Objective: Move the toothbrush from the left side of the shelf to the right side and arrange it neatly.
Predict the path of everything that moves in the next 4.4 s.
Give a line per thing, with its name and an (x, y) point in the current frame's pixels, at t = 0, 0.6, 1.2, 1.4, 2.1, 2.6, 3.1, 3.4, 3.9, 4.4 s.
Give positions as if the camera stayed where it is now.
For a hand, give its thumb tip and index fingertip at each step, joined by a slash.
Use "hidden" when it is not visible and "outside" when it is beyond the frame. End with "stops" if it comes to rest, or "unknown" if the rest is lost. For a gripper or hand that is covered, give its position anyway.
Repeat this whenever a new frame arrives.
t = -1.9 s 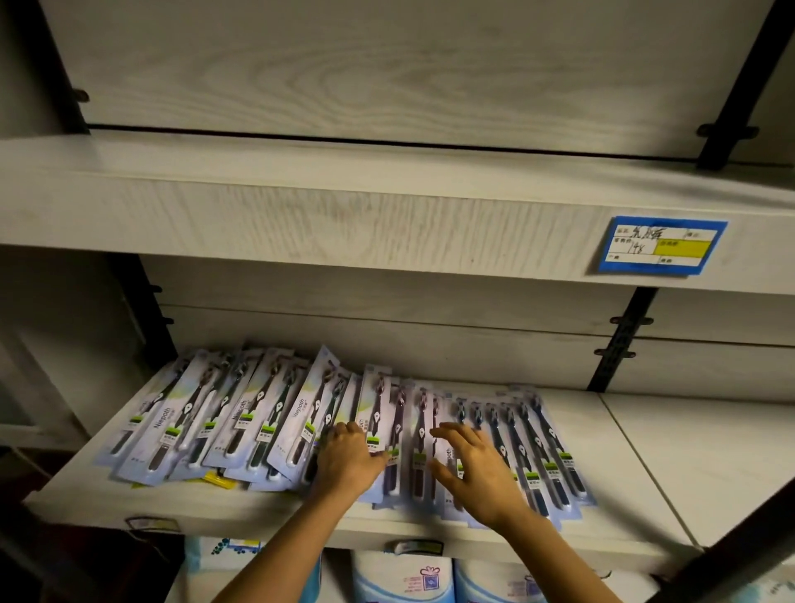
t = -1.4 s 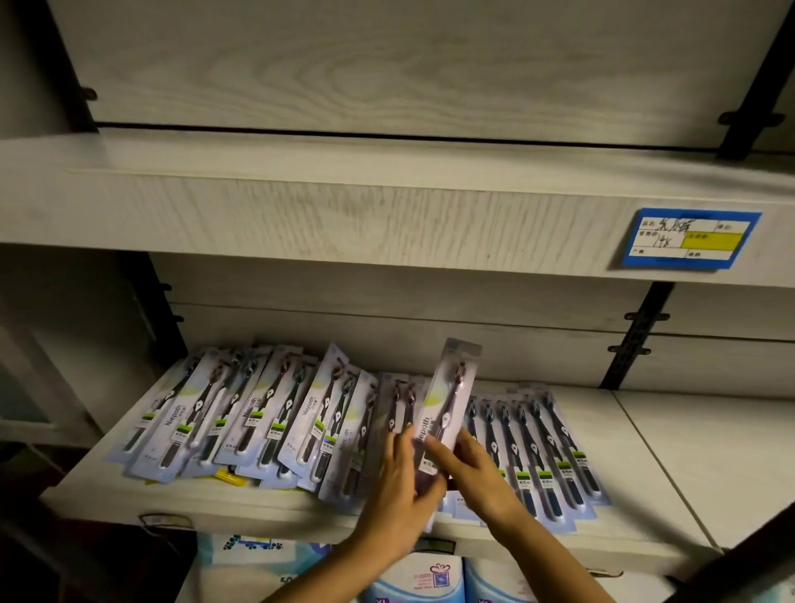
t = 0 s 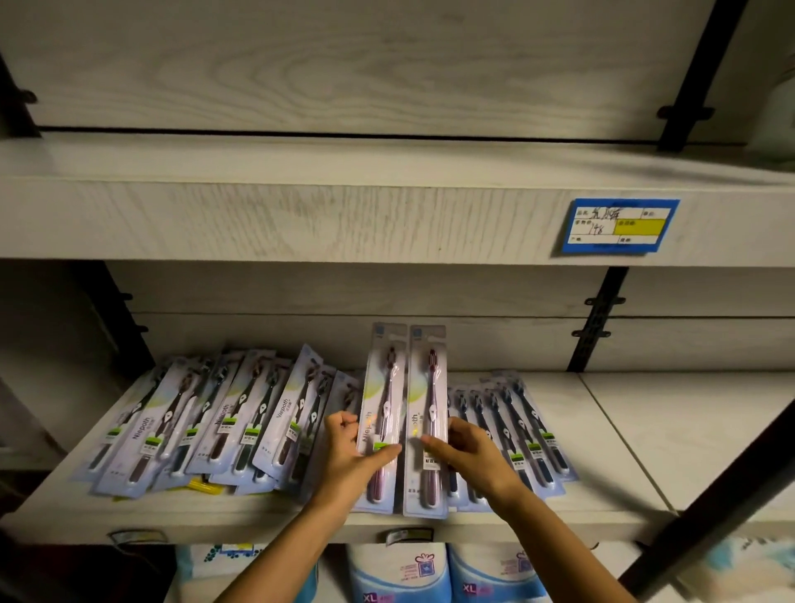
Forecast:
purple toothbrush pack: (427, 420) (551, 458) outside outside outside (658, 436) (649, 431) stops
purple toothbrush pack: (381, 418) (491, 451) outside outside outside (759, 430) (747, 430) (750, 429) (677, 426) (674, 424)
left hand: (397, 452)/(364, 421) (505, 502)/(494, 462) outside outside outside outside/(767, 426) (788, 451)/(763, 436) outside/(766, 434) (794, 483)/(763, 461) outside
right hand: (425, 440)/(422, 432) (558, 502)/(545, 474) outside outside outside (683, 450)/(673, 443) outside (790, 470)/(776, 460) (712, 462)/(707, 469) outside

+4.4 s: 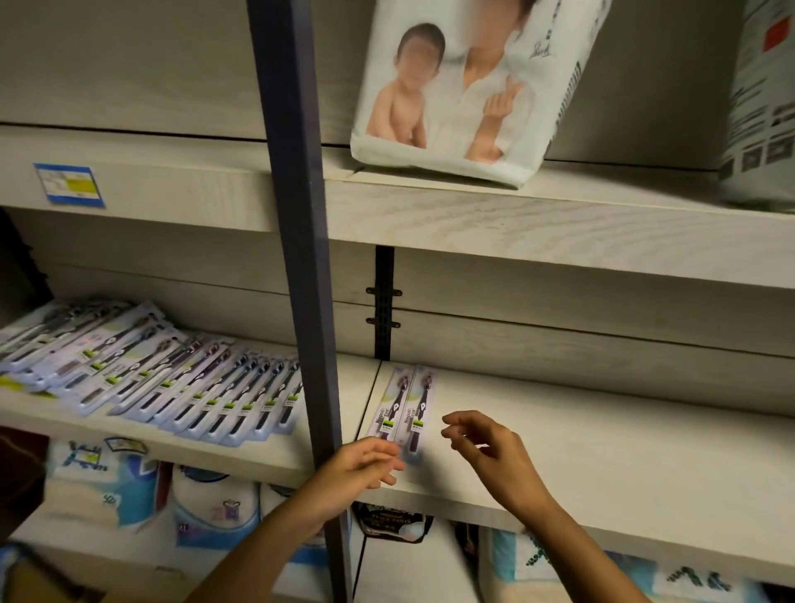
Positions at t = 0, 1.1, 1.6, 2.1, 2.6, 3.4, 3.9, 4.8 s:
purple toothbrush pack: hidden (199, 378) (199, 378) (188, 374) (219, 382) (227, 382) (233, 375) (374, 483)
purple toothbrush pack: hidden hidden hidden hidden (110, 353) (152, 355) (97, 342) (254, 465)
left hand: (393, 459)/(405, 451) (121, 406)/(118, 403) (144, 381)/(140, 382) (138, 372)/(135, 375) (134, 390)/(133, 389) (151, 390)/(145, 370) (95, 408)/(124, 377) (249, 566)/(262, 513)
right hand: (450, 433)/(441, 426) (159, 399)/(156, 384) (159, 387)/(145, 377) (154, 379)/(156, 372) (145, 388)/(158, 380) (158, 388)/(172, 372) (152, 396)/(172, 370) (312, 565)/(328, 511)

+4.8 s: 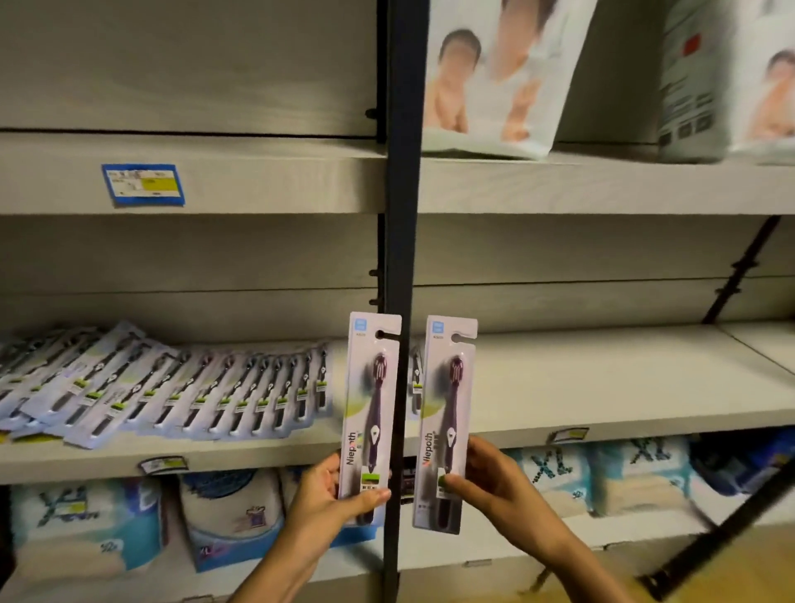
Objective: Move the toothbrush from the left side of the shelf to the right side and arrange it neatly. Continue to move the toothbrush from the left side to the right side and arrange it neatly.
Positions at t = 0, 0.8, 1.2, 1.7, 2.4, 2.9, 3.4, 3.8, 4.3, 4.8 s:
purple toothbrush pack: (445, 424) (515, 392) (459, 385) (459, 371) (462, 369) (462, 369) (462, 369) (462, 369) (462, 369) hidden
purple toothbrush pack: (370, 419) (461, 370) (438, 364) (443, 360) (502, 364) (445, 369) stops
left hand: (385, 502)/(377, 462) (488, 412)/(473, 389) (462, 392)/(443, 375) (464, 384)/(455, 368) (480, 389)/(483, 385) (460, 408)/(465, 402) (466, 385)/(476, 384) (440, 381)/(454, 377) (249, 404)/(267, 402) (104, 418)/(118, 420)
right hand: (446, 480)/(440, 441) (545, 400)/(544, 392) (474, 380)/(478, 381) (485, 367)/(478, 374) (512, 394)/(517, 391) (461, 391)/(461, 383) (523, 366)/(518, 359) (504, 378)/(495, 366) (301, 413)/(295, 390) (175, 398)/(167, 381)

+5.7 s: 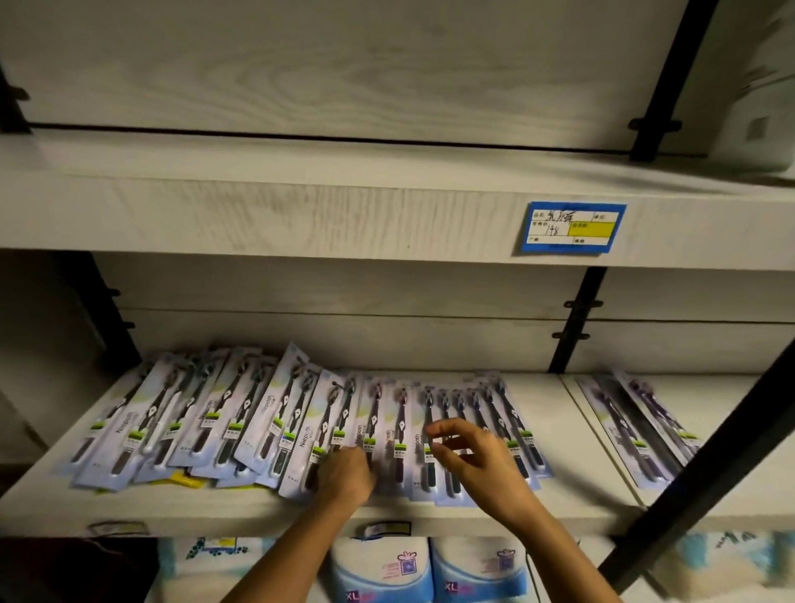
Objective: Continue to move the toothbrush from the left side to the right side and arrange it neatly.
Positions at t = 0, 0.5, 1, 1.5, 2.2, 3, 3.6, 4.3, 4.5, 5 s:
purple toothbrush pack: (371, 428) (367, 429) (413, 405) (467, 436) (472, 440) (518, 439) outside outside outside (666, 419)
purple toothbrush pack: (400, 435) (400, 435) (400, 435) (400, 435) (392, 433) (428, 427) (693, 480) (786, 435) (743, 433) (689, 406)
left hand: (371, 460)/(360, 467) (371, 451)/(366, 468) (406, 449)/(392, 465) (394, 447)/(382, 445) (390, 470)/(374, 448) (441, 526)/(429, 469) outside/(710, 534) outside outside/(759, 451) (740, 450)/(693, 420)
right hand: (431, 443)/(424, 431) (426, 441)/(417, 429) (413, 425)/(402, 425) (451, 441)/(451, 432) (460, 446)/(460, 435) (507, 476)/(509, 444) outside outside outside (663, 421)/(661, 432)

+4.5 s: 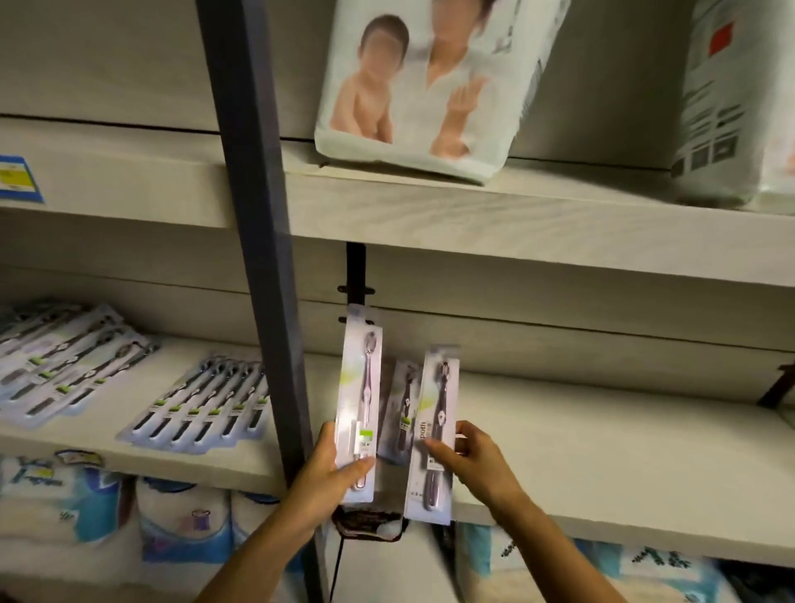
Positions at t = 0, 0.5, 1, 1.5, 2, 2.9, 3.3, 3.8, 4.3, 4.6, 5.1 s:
purple toothbrush pack: (434, 435) (388, 402) (381, 400) (374, 397) (374, 397) hidden hidden hidden hidden hidden hidden
purple toothbrush pack: (359, 404) (355, 381) (365, 392) (396, 401) (392, 402) (363, 409) hidden hidden hidden hidden hidden
left hand: (373, 457)/(363, 422) (366, 423)/(351, 394) (377, 431)/(362, 404) (384, 440)/(377, 417) (376, 442)/(371, 422) (340, 431)/(356, 416) (160, 432)/(182, 412) (31, 414)/(43, 399) (130, 402)/(122, 409) (151, 409)/(150, 407) (153, 396)/(152, 395)
right hand: (423, 442)/(433, 435) (379, 403)/(387, 415) (396, 386)/(384, 398) (395, 404)/(406, 410) (393, 406)/(399, 410) (382, 443)/(376, 417) (172, 440)/(183, 399) (47, 413)/(47, 382) (68, 394)/(56, 368) (87, 398)/(81, 372) (99, 396)/(99, 372)

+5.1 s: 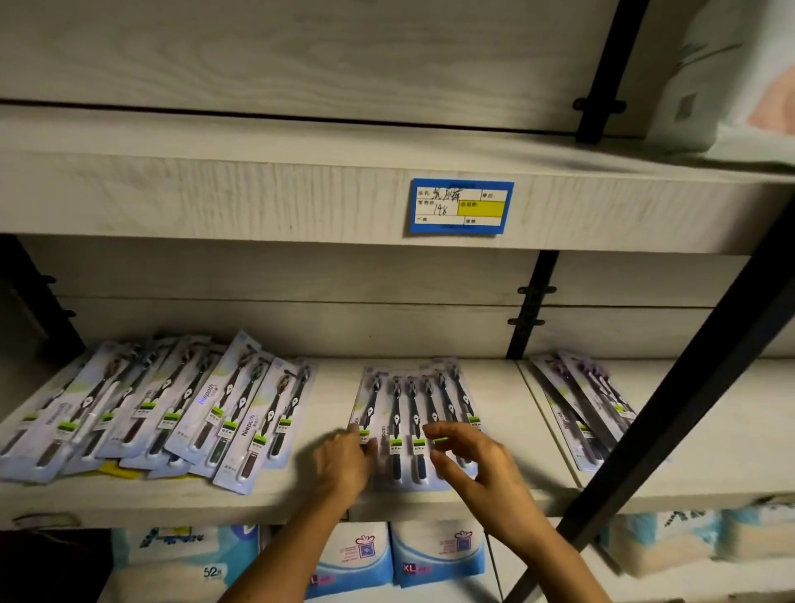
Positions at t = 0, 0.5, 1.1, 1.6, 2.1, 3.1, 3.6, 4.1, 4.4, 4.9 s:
blue toothbrush pack: (366, 418) (416, 437) (466, 456) (454, 439) (464, 428) outside outside (732, 428) (652, 417) (737, 412)
blue toothbrush pack: (395, 429) (395, 429) (395, 426) (376, 411) (381, 419) (748, 534) outside (742, 414) (710, 401) (721, 403)
left hand: (374, 432)/(357, 429) (420, 482)/(404, 466) (412, 438)/(381, 430) (371, 425)/(360, 425) (394, 484)/(395, 442) outside/(758, 562) outside (762, 461)/(751, 429) (733, 442)/(713, 418) (736, 437)/(727, 412)
right hand: (427, 451)/(419, 424) (412, 468)/(431, 433) (474, 472)/(486, 436) (461, 460)/(475, 424) (471, 471)/(470, 434) outside outside (753, 446)/(735, 427) (662, 420)/(655, 413) (749, 426)/(734, 432)

